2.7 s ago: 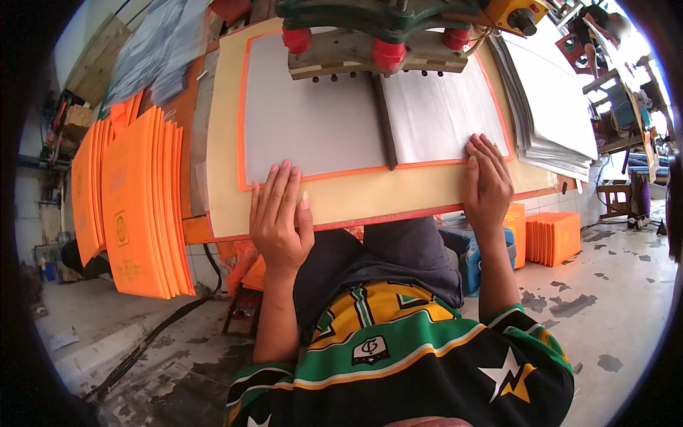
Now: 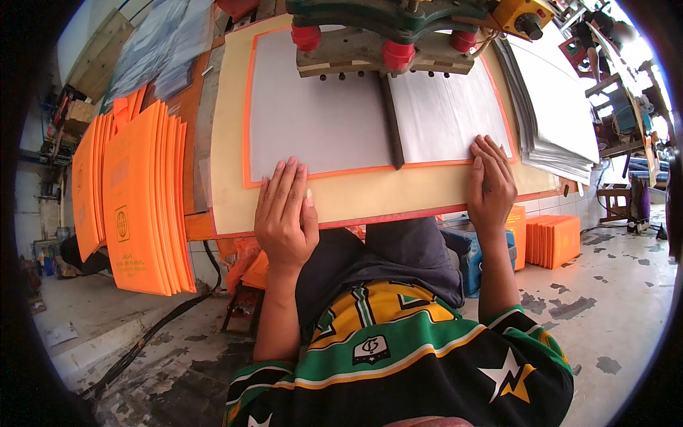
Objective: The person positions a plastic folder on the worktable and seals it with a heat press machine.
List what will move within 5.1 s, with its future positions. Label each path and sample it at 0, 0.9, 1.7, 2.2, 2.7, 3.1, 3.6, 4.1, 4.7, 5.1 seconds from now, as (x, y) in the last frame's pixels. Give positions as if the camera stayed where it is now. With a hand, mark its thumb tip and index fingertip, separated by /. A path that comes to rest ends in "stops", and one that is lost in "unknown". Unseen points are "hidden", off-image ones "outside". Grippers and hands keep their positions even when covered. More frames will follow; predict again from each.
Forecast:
right hand: (480, 160)/(475, 147) (480, 160)/(474, 147) (480, 159)/(474, 146) (479, 159)/(474, 147) (478, 160)/(474, 145) (435, 176)/(430, 142) (419, 178)/(406, 149) stops

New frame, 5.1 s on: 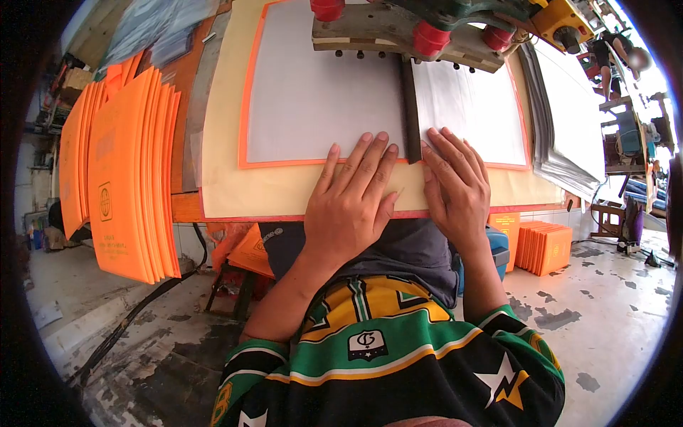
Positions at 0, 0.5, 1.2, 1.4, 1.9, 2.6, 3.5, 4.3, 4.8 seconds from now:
right hand: (434, 174)/(422, 143) (434, 174)/(423, 143) (433, 175)/(422, 143) (432, 173)/(422, 144) (432, 172)/(422, 144) (431, 172)/(423, 143) (419, 182)/(417, 158) (428, 183)/(429, 144) (430, 176)/(436, 146)

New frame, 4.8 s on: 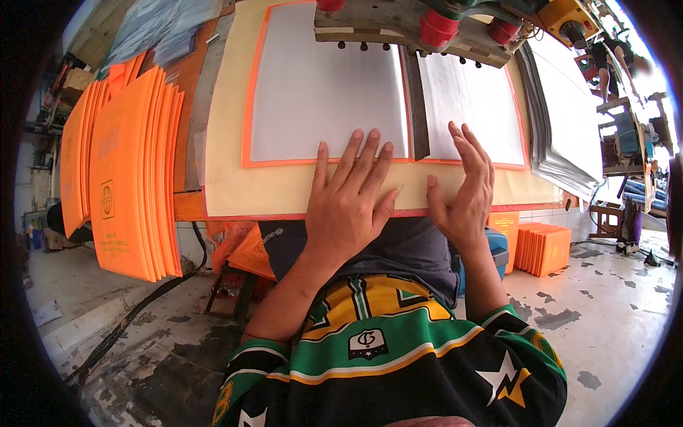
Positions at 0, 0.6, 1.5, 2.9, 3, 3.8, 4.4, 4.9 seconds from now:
right hand: (433, 176)/(439, 146) (424, 173)/(454, 122) (434, 176)/(441, 129) (444, 176)/(447, 132) stops

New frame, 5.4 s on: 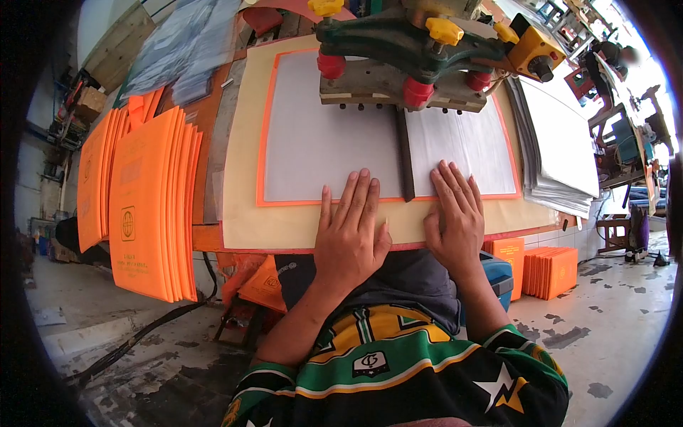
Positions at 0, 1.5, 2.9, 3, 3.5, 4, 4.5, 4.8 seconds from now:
open orange folder with clear sleeves: hidden (389, 129) (399, 129) stops

